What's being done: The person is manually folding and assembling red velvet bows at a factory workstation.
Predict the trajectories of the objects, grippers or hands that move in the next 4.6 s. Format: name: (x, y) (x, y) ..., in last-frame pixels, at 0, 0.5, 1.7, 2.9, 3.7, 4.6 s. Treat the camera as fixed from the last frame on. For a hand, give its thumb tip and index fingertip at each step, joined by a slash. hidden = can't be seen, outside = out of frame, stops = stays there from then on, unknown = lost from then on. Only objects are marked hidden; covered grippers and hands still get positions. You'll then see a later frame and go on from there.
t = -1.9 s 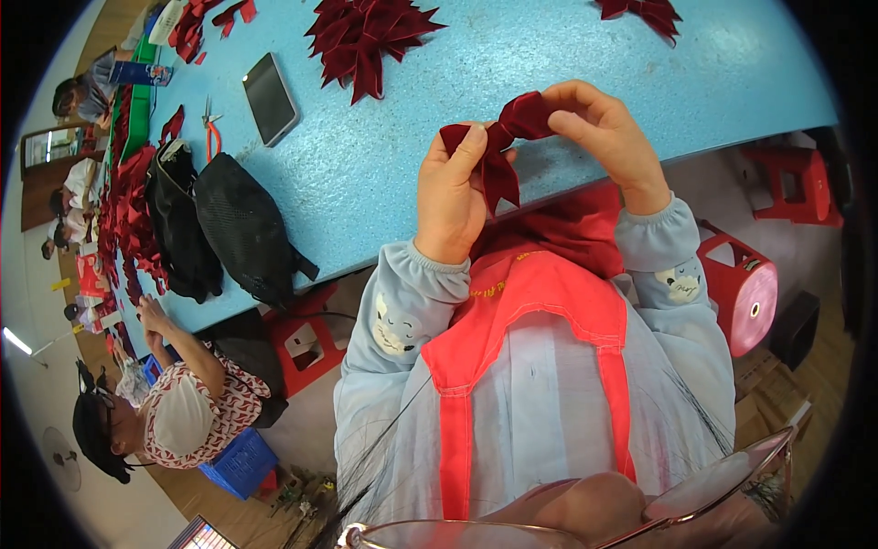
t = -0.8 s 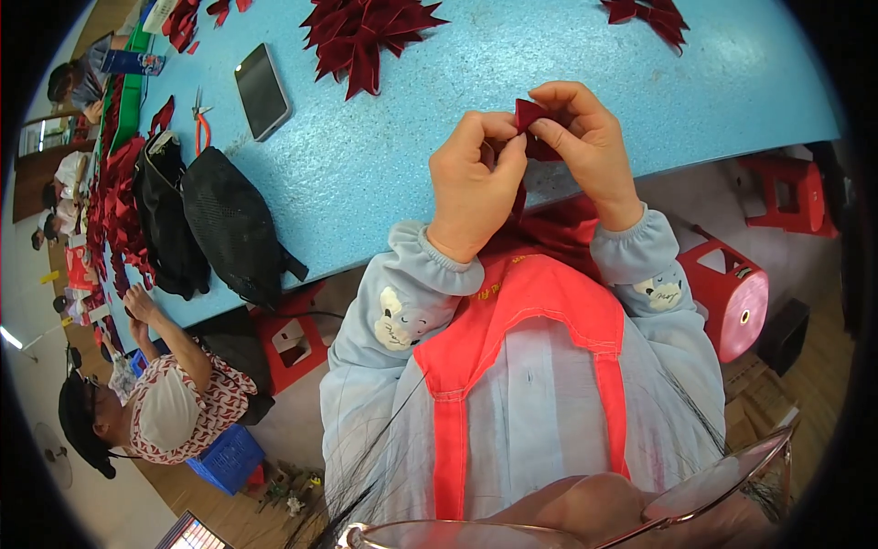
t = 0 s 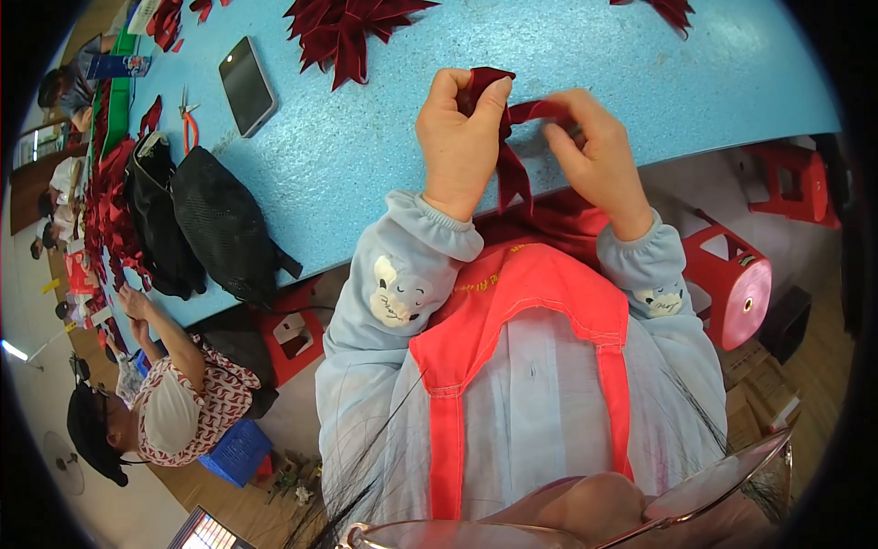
red velvet bow: (503, 119) (518, 124) (520, 120) (534, 155) (564, 189) (556, 208)
left hand: (506, 81)/(490, 89) (516, 121)/(511, 108) (513, 105)/(501, 107) (520, 155)/(519, 155) (546, 167)/(554, 171) (530, 174)/(547, 190)
right hand: (549, 122)/(544, 105) (542, 114)/(543, 103) (549, 121)/(553, 108) (546, 159)/(540, 138) (574, 185)/(556, 169) (566, 202)/(563, 182)

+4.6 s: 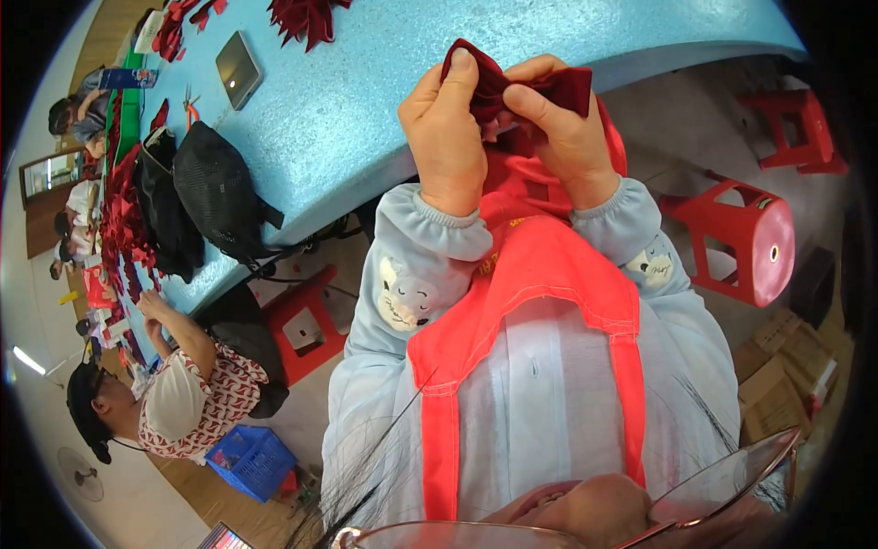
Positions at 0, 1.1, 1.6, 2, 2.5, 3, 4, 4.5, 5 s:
red velvet bow: (508, 93) (505, 78) (502, 84) (498, 95) (487, 80) (461, 50) (438, 46) (449, 50) (450, 49)
left hand: (465, 56)/(491, 75) (491, 82)/(499, 78) (485, 86)/(495, 82) (485, 87)/(490, 85) (463, 67)/(471, 71) (430, 42)/(441, 43) (378, 43)/(387, 41) (445, 101)/(444, 80) (409, 75)/(402, 53)
right hand: (519, 90)/(513, 75) (527, 80)/(526, 63) (513, 94)/(519, 80) (520, 104)/(510, 86) (501, 79)/(500, 69) (486, 31)/(471, 21) (503, 2)/outside (529, 49)/(505, 42) (531, 42)/(516, 27)

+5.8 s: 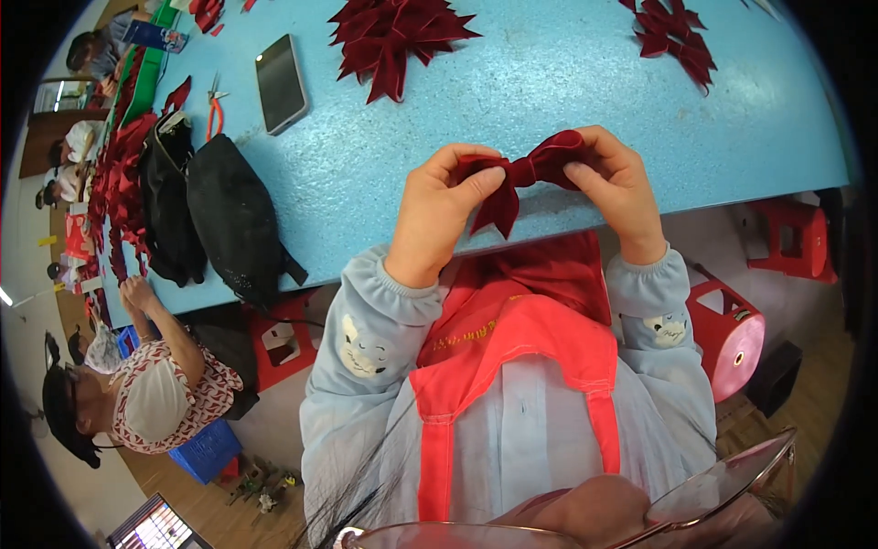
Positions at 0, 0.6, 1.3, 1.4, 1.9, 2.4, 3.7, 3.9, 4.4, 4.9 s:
red velvet bow: (521, 172) (546, 183) (549, 189) (548, 186) (551, 186) (539, 178) (517, 220) (516, 223) (502, 240) (501, 208)
left hand: (502, 170)/(501, 152) (519, 172)/(518, 163) (513, 173)/(517, 175) (508, 170)/(514, 174) (502, 171)/(517, 168) (496, 167)/(503, 164) (502, 218)/(502, 215) (503, 224)/(501, 218) (490, 233)/(483, 234) (474, 204)/(482, 210)
right hand: (570, 170)/(559, 141) (579, 189)/(574, 153) (580, 178)/(573, 163) (578, 175)/(571, 162) (586, 175)/(576, 162) (587, 178)/(576, 146) (537, 227)/(536, 212) (533, 229)/(530, 214) (524, 247)/(518, 233) (514, 231)/(514, 212)

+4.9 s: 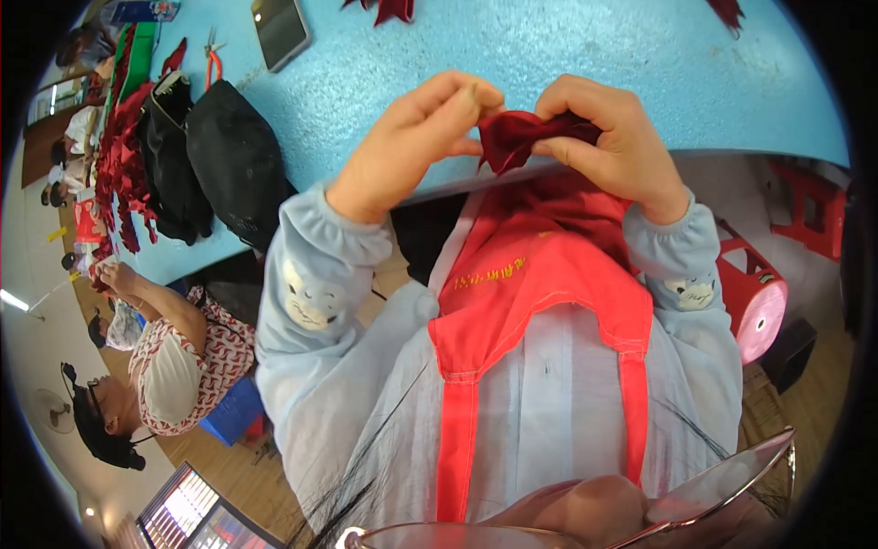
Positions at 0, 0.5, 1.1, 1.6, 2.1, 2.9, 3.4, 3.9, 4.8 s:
red velvet bow: (538, 130) (529, 96) (523, 76) (510, 63) (528, 59) (510, 41) (508, 54) (510, 74) (430, 28)
left hand: (508, 123)/(515, 132) (471, 87)/(490, 82) (498, 77)/(499, 78) (492, 57)/(485, 63) (506, 52)/(515, 57) (532, 46)/(512, 24) (547, 80)/(507, 21) (554, 116)/(537, 25) (445, 21)/(447, 9)
right hand: (552, 157)/(553, 135) (553, 88)/(544, 68) (546, 70)/(545, 57) (524, 43)/(525, 36) (523, 20)/(520, 19) (566, 5)/(557, 4) (529, 49)/(523, 51) (526, 81)/(529, 79) (553, 25)/(539, 46)

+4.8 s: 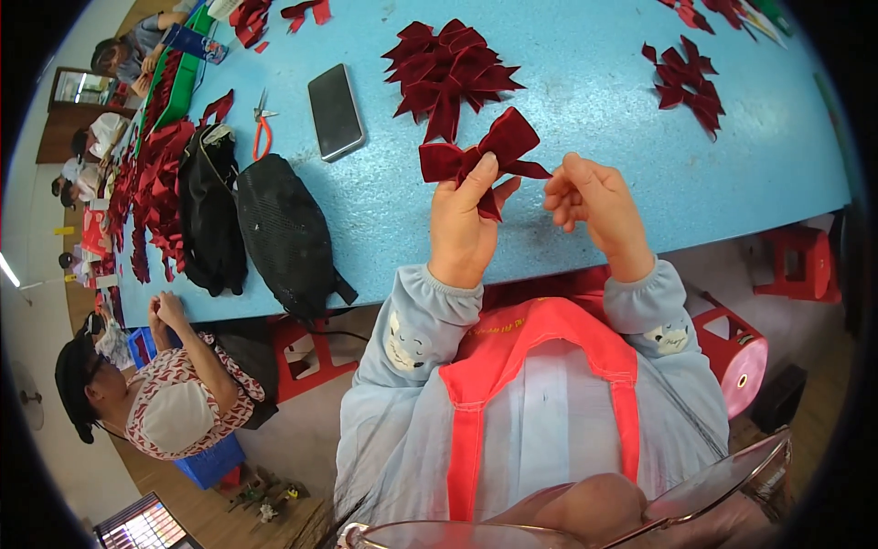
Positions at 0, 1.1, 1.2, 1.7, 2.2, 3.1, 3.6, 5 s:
red velvet bow: (476, 161) (515, 175) (518, 180) (524, 186) (517, 193) (536, 194) (541, 198) (547, 186)
left hand: (490, 160)/(491, 145) (512, 163)/(507, 161) (511, 163)/(503, 159) (518, 174)/(504, 169) (512, 158)/(507, 158) (542, 180)/(528, 175) (545, 194)/(544, 176) (518, 194)/(514, 170)
right hand: (567, 166)/(554, 181) (555, 159)/(545, 161) (560, 152)/(550, 155) (537, 175)/(530, 175) (538, 193)/(537, 185) (547, 181)/(540, 172) (565, 179)/(557, 171) (591, 178)/(584, 156)

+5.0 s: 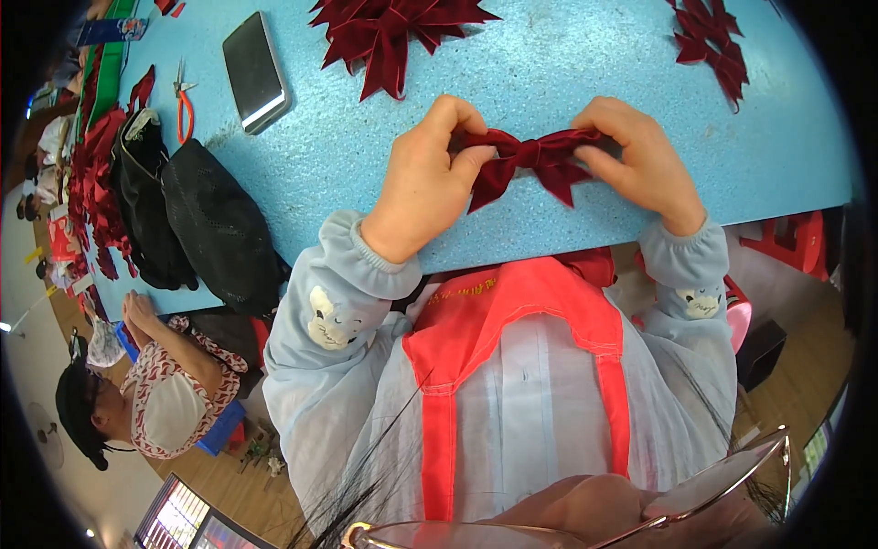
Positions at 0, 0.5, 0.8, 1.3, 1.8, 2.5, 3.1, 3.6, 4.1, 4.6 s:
red velvet bow: (527, 152) (538, 126) (543, 127) (526, 128) (534, 133) (539, 129) (513, 116) stops
left hand: (488, 160)/(484, 129) (503, 128)/(486, 77) (517, 135)/(502, 82) (471, 120)/(468, 91) (514, 161)/(536, 138) (522, 152)/(548, 123) (462, 181)/(473, 163) (513, 134)/(527, 115) (430, 153)/(430, 144) (504, 114)/(501, 96)
right hand: (586, 145)/(579, 116) (547, 132)/(549, 111) (548, 125)/(546, 108) (598, 123)/(596, 99) (575, 190)/(572, 167) (583, 182)/(580, 171) (583, 182)/(575, 162) (589, 168)/(588, 145) (585, 131)/(579, 107) (576, 137)/(584, 127)

